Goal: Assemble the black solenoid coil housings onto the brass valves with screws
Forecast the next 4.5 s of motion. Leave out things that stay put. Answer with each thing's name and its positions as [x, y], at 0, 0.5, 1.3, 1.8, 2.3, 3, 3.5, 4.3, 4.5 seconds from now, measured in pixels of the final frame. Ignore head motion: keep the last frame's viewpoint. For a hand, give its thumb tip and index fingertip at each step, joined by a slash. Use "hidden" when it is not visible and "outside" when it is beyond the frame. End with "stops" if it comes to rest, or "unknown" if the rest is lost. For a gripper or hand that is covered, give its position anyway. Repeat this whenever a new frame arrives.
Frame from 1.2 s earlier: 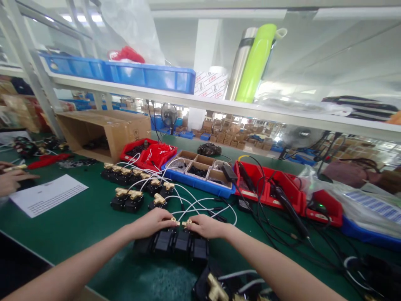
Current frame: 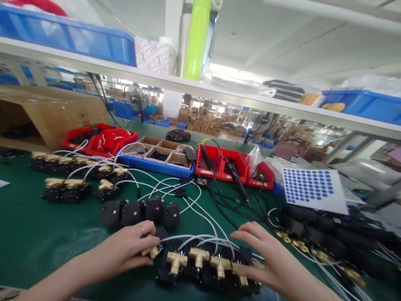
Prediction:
row of five black-housed brass valves: [199, 263] [203, 262] [233, 238] [224, 223] [228, 218] [211, 212] [211, 213] [221, 216] [222, 215]
left hand: [149, 259]/[158, 250] [183, 285]/[183, 257] [225, 223]/[219, 222] [220, 203]/[210, 207] [217, 193]/[214, 196] [199, 220]/[207, 204] [207, 221]/[212, 199] [208, 220]/[216, 204] [215, 225]/[220, 203]

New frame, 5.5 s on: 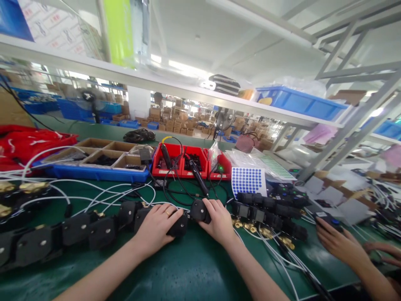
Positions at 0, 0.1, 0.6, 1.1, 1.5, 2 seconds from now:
row of four black-housed brass valves: [58, 237] [58, 237] [58, 237] [58, 237] [49, 247] [72, 240]
row of five black-housed brass valves: [175, 220] [175, 220] [180, 219] [167, 222] [173, 223] [178, 225]
left hand: [169, 231]/[183, 214] [169, 230]/[181, 213] [174, 225]/[182, 209] [129, 254]/[131, 219] [84, 245]/[103, 219] [52, 271]/[66, 219]
right hand: [201, 218]/[202, 201] [200, 217]/[203, 200] [201, 226]/[196, 208] [171, 232]/[175, 208] [132, 228]/[125, 212] [113, 248]/[107, 211]

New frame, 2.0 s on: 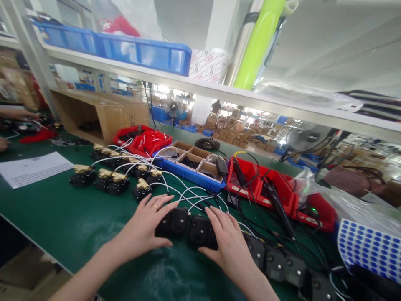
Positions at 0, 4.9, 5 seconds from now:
row of four black-housed brass valves: [185, 226] [177, 235] [177, 235]
left hand: [168, 242]/[179, 205] [182, 277]/[184, 268] [183, 277]/[186, 266]
right hand: [204, 248]/[203, 210] [184, 275]/[174, 278] [180, 281]/[169, 270]

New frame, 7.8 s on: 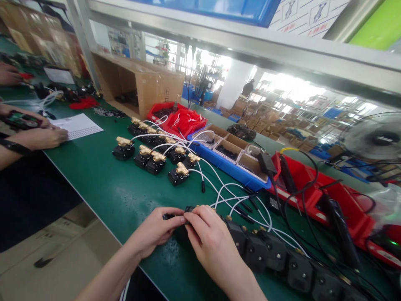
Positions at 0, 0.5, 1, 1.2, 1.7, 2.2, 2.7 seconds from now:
left hand: [190, 217]/[187, 217] [189, 218]/[186, 216] [191, 218]/[187, 217] [180, 204]/[182, 217] [176, 227]/[185, 228] [177, 227]/[186, 225] [178, 225]/[185, 230]
right hand: [189, 223]/[182, 220] [189, 222]/[186, 228] [189, 225]/[182, 220] [198, 224]/[192, 217] [212, 226]/[206, 222] [206, 236]/[203, 220] [207, 233]/[207, 215]

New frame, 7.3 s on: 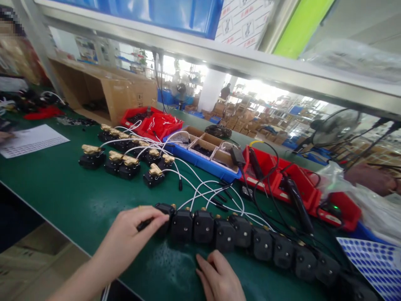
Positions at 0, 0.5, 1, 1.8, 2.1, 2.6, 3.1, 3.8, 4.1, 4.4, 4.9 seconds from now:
left hand: [167, 215]/[166, 225] [172, 202]/[166, 212] [175, 198]/[171, 204] [185, 196]/[176, 204] [182, 195]/[157, 200] [173, 221]/[156, 211] [173, 221]/[157, 214] [178, 202]/[169, 208] [183, 210]/[179, 213] [172, 227]/[179, 212] [172, 225]/[179, 213]

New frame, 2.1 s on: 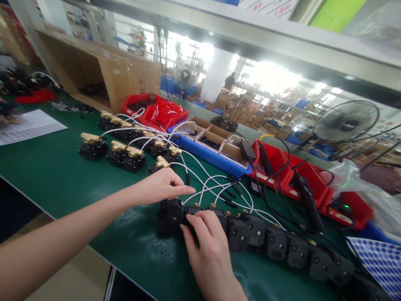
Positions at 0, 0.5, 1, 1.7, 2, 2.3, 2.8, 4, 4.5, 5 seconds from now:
left hand: [197, 193]/[168, 197] [185, 219]/[167, 210] [184, 219]/[168, 212] [190, 199]/[180, 205] [195, 208]/[189, 210] [185, 227]/[189, 209] [184, 224]/[190, 210] [190, 221]/[191, 210] [187, 222]/[190, 211] [186, 220]/[187, 214]
right hand: [188, 223]/[184, 219] [187, 221]/[185, 226] [186, 224]/[185, 225] [186, 219]/[187, 227] [188, 220]/[184, 217] [188, 219]/[185, 223] [192, 222]/[188, 225] [192, 221]/[193, 230] [191, 221]/[188, 226] [190, 221]/[186, 224]

